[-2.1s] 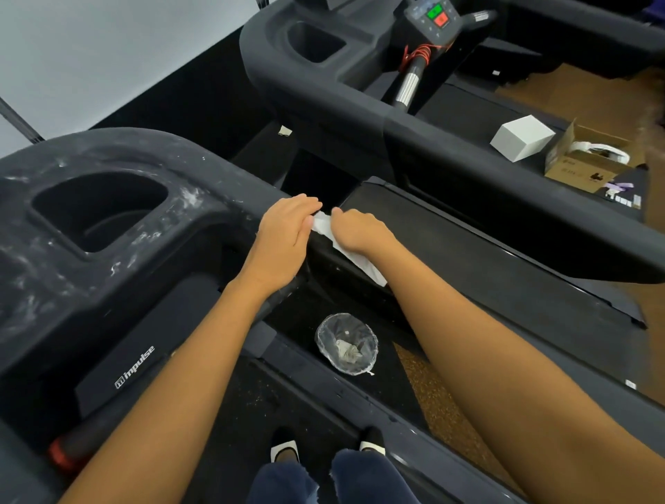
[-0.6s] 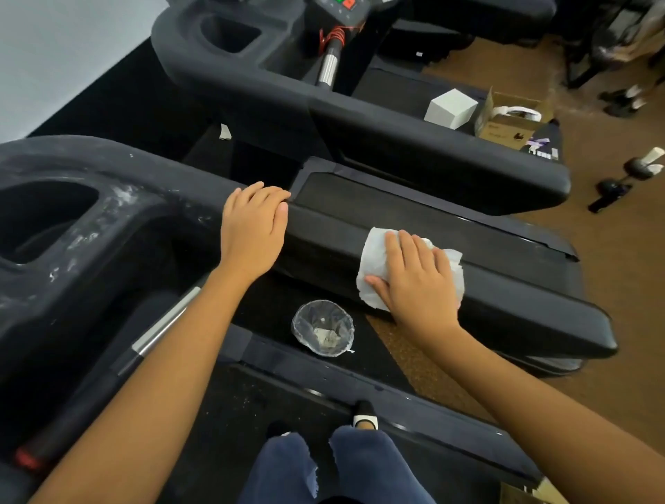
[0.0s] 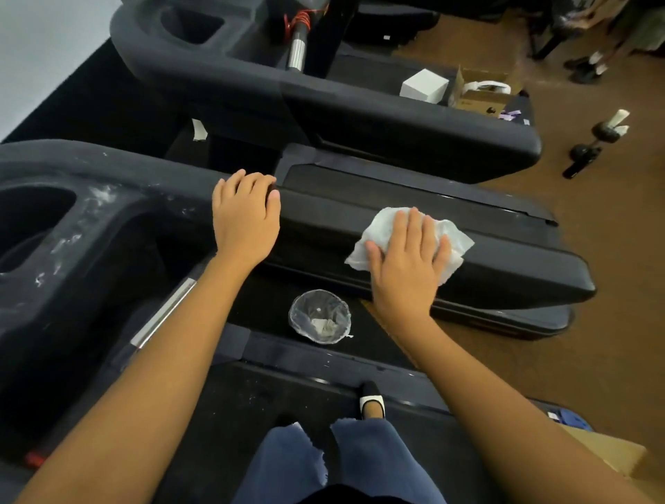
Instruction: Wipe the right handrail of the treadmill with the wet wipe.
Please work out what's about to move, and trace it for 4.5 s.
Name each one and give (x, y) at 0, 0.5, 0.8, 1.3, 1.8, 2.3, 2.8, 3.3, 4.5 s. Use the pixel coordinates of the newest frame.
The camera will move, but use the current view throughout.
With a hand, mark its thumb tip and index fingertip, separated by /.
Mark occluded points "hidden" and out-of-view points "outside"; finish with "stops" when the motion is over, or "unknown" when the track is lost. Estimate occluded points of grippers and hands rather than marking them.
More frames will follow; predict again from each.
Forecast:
white wet wipe: (408, 243) (387, 247) (356, 259) (355, 263) (340, 255) (328, 244) (308, 224) (284, 207) (264, 203)
left hand: (270, 189)/(271, 178) (300, 213)/(301, 189) (290, 209)/(300, 185) (296, 208)/(298, 186) (294, 206)/(290, 183) (292, 205)/(290, 183) (242, 187)/(238, 167) (214, 178)/(215, 160) (204, 182)/(210, 165)
right hand: (376, 240)/(408, 217) (358, 257)/(386, 221) (357, 280)/(324, 256) (345, 290)/(315, 262) (340, 290)/(304, 263) (322, 280)/(284, 255) (297, 260)/(262, 211) (250, 209)/(268, 184) (236, 194)/(257, 194)

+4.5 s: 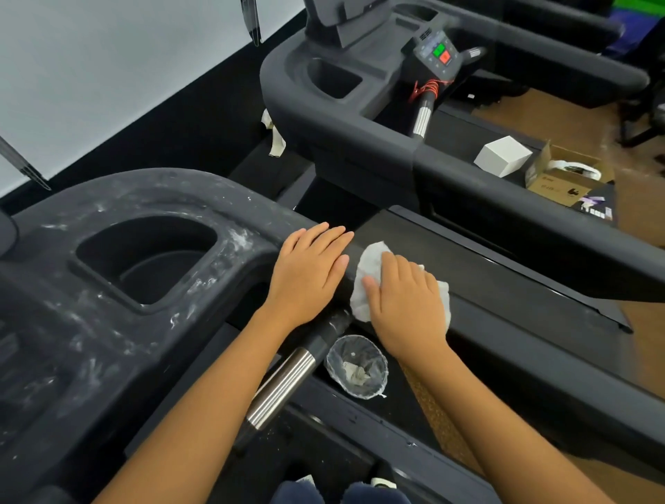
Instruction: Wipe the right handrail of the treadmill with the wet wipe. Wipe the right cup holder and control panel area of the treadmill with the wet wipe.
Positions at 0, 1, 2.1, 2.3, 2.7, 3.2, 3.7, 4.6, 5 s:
white wet wipe: (395, 287) (383, 283) (363, 276) (328, 246) (331, 252) (301, 241) (276, 227) (192, 191) (204, 194)
left hand: (341, 253)/(345, 231) (325, 237)/(333, 224) (292, 230)/(295, 208) (273, 220)/(277, 203) (266, 226)/(261, 196) (242, 233)/(233, 202) (213, 252)/(205, 263) (209, 246)/(211, 262) (209, 248)/(212, 266)
right hand: (371, 273)/(385, 272) (363, 277)/(381, 267) (345, 246)/(361, 264) (286, 220)/(303, 231) (302, 222)/(320, 235) (272, 218)/(295, 224) (241, 210)/(269, 206) (143, 186)/(174, 175) (159, 192)/(192, 175)

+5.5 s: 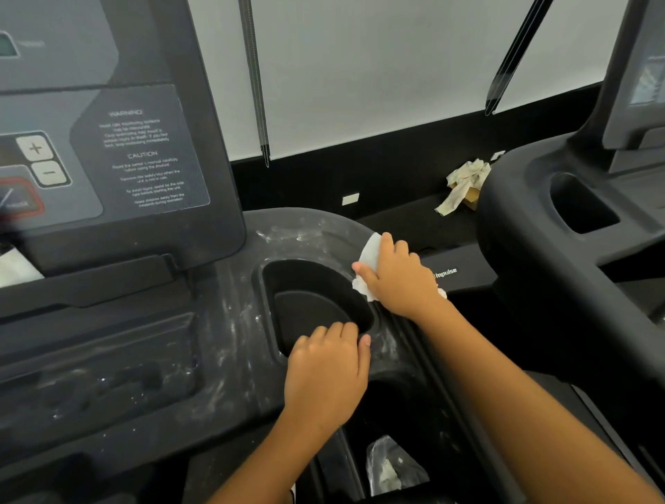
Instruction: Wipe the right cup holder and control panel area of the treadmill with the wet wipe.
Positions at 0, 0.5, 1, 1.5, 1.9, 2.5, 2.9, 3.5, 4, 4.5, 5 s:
white wet wipe: (382, 268) (357, 247) (331, 231) (288, 234) (291, 233) (301, 227) (293, 255) (280, 255) (285, 254) (294, 259) (289, 267)
left hand: (362, 334)/(351, 346) (363, 333)/(352, 345) (365, 334)/(356, 343) (358, 351)/(356, 360) (348, 347)/(349, 366) (234, 379)/(196, 338) (243, 389)/(181, 370) (243, 384)/(184, 370) (245, 383)/(185, 365) (246, 370)/(186, 344) (248, 361)/(182, 331)
right hand: (356, 264)/(386, 236) (333, 250)/(352, 216) (296, 228)/(309, 206) (246, 236)/(251, 205) (239, 243)/(249, 204) (249, 235)/(265, 202) (251, 272)/(254, 260) (291, 274)/(246, 253) (283, 271)/(257, 254) (293, 277)/(274, 260) (300, 275)/(274, 254)

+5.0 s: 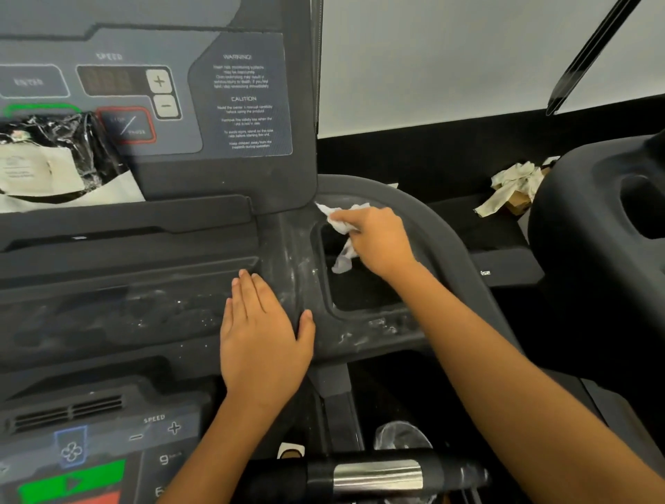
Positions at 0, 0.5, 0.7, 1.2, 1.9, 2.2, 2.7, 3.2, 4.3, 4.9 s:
white wet wipe: (345, 231) (355, 236) (339, 232) (351, 243) (354, 240) (395, 256) (414, 266) (390, 307) (424, 286) (414, 315)
left hand: (305, 306)/(248, 271) (306, 310)/(249, 271) (306, 307)/(249, 269) (306, 308)/(249, 271) (305, 309)/(249, 273) (305, 309)/(249, 272) (304, 310)/(248, 273) (304, 309)/(248, 273) (305, 307)/(256, 270) (352, 302)/(331, 267)
right hand: (355, 239)/(332, 216) (372, 235)/(357, 213) (354, 226)/(337, 209) (362, 226)/(340, 208) (378, 231)/(353, 212) (403, 254)/(389, 237) (420, 271)/(420, 234) (388, 336)/(404, 288) (443, 292)/(431, 289) (421, 322)/(421, 343)

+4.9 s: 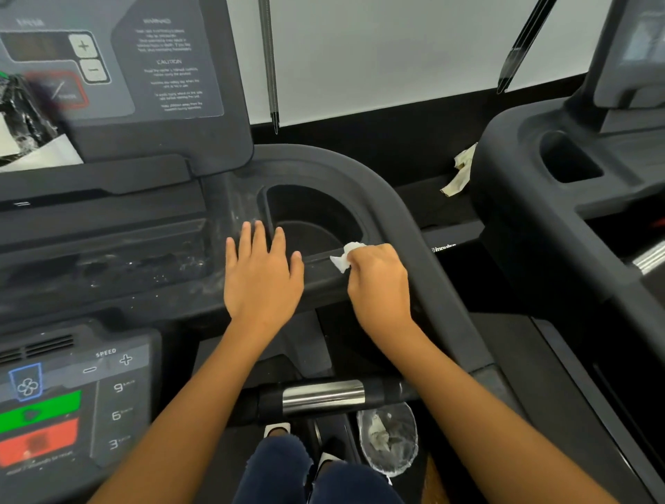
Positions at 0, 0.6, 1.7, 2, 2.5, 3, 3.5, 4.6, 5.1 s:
white wet wipe: (349, 256) (352, 248) (355, 217) (344, 200) (349, 254) (356, 250) (306, 273) (237, 188) (249, 183)
left hand: (294, 251)/(274, 223) (293, 251)/(276, 228) (294, 251)/(285, 250) (294, 253)/(283, 256) (295, 252)/(284, 253) (294, 254)/(282, 256) (250, 262)/(262, 224) (234, 240)/(207, 223) (188, 239)/(162, 193)
right hand: (358, 262)/(356, 277) (361, 248)/(362, 259) (375, 219)/(372, 226) (360, 199)/(356, 201) (362, 258)/(358, 268) (366, 252)/(369, 270) (317, 282)/(311, 272) (260, 208)/(249, 206) (252, 212)/(245, 186)

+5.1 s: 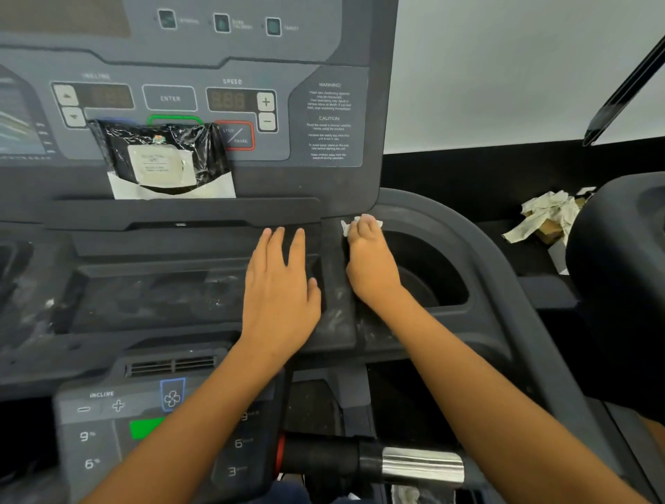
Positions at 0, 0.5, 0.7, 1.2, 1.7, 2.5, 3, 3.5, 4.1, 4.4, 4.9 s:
white wet wipe: (359, 224) (347, 226) (349, 253) (349, 243) (350, 248) (364, 249) (366, 260) (366, 269) (362, 284) (357, 257) (366, 269)
left hand: (310, 276)/(295, 230) (302, 254)/(293, 191) (303, 252)/(292, 191) (300, 243)/(291, 192) (301, 247)/(292, 192) (302, 249)/(292, 193) (317, 292)/(306, 253) (314, 290)/(308, 264) (308, 294)/(306, 267) (308, 295)/(306, 270) (308, 296)/(305, 273)
right hand: (358, 253)/(354, 226) (356, 254)/(357, 216) (365, 285)/(356, 239) (373, 260)/(357, 226) (368, 269)/(358, 231) (327, 246)/(337, 225) (318, 259)/(343, 227) (319, 271)/(343, 238) (330, 283)/(352, 250) (326, 248)/(348, 224) (331, 260)/(346, 230)

